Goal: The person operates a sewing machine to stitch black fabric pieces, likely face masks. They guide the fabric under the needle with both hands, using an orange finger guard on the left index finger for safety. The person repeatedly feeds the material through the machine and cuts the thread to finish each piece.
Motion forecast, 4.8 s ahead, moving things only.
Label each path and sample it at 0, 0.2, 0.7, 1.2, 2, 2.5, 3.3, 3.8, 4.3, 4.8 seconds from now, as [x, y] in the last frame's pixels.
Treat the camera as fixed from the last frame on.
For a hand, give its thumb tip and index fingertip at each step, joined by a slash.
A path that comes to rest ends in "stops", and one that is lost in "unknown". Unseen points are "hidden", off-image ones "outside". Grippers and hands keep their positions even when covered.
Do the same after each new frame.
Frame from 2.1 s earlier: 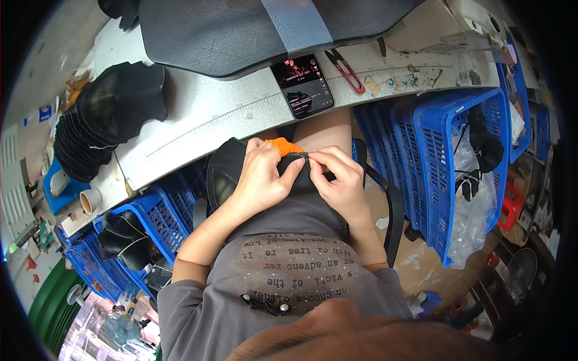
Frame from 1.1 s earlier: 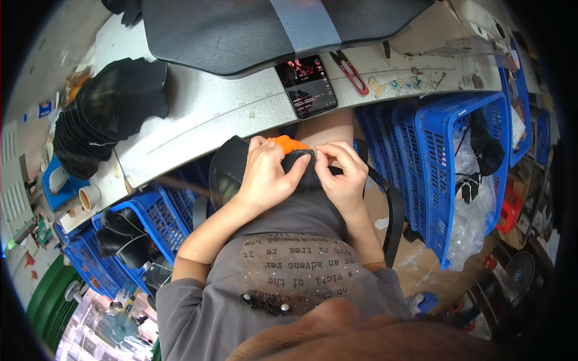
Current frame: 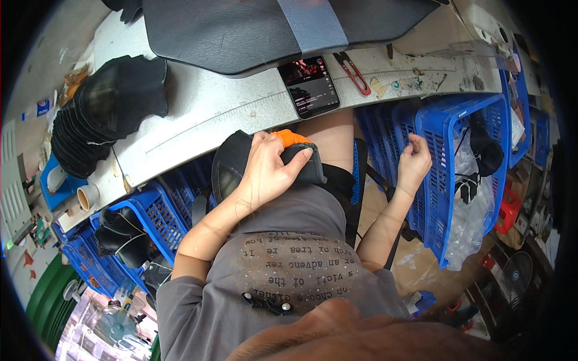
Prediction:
black leather piece: [234, 161] [233, 160] [233, 161] [233, 162] [240, 166] [238, 165] [221, 161] [226, 164] [228, 164] [231, 164]
left hand: [304, 155]/[299, 146] [304, 154]/[298, 145] [304, 157]/[301, 146] [303, 159]/[296, 146] [304, 163]/[303, 151] [306, 162]/[302, 146] [282, 144]/[278, 137] [290, 151]/[288, 143] [295, 152]/[292, 143] [297, 157]/[296, 148]
right hand: [409, 135]/[409, 135] [400, 141]/[400, 134] [317, 155]/[318, 148] [313, 156]/[315, 146] [315, 158]/[316, 152] [316, 155]/[317, 150] [311, 144]/[311, 136] [302, 150]/[303, 143] [311, 146]/[312, 139] [312, 152]/[314, 145]

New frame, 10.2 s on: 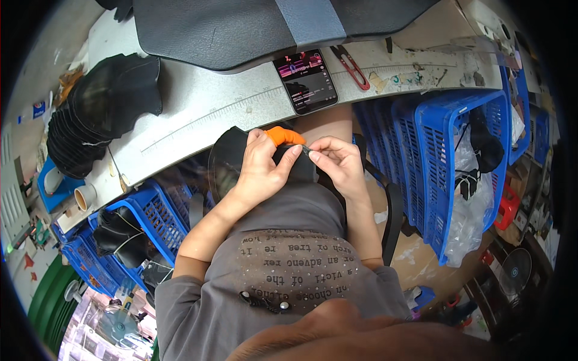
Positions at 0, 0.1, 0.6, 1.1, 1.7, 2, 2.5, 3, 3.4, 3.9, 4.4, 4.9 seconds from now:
black leather piece: [229, 157] [229, 157] [228, 150] [232, 144] [230, 143] [230, 144] [231, 145] [232, 144] [230, 145] stops
left hand: [297, 150]/[296, 141] [296, 148]/[295, 139] [296, 155]/[298, 145] [293, 165]/[296, 154] [287, 164]/[291, 155] [285, 164]/[289, 155] [287, 168]/[288, 157] [291, 165]/[293, 154] [287, 165]/[287, 156] [289, 165]/[287, 156] [292, 160]/[290, 153] [291, 158]/[287, 153]
right hand: [310, 155]/[309, 150] [310, 155]/[308, 150] [308, 156]/[307, 153] [306, 163]/[307, 160] [305, 165]/[305, 161] [304, 166]/[303, 162] [303, 164]/[303, 160] [304, 164]/[303, 161] [302, 166]/[301, 162] [302, 164]/[302, 160] stops

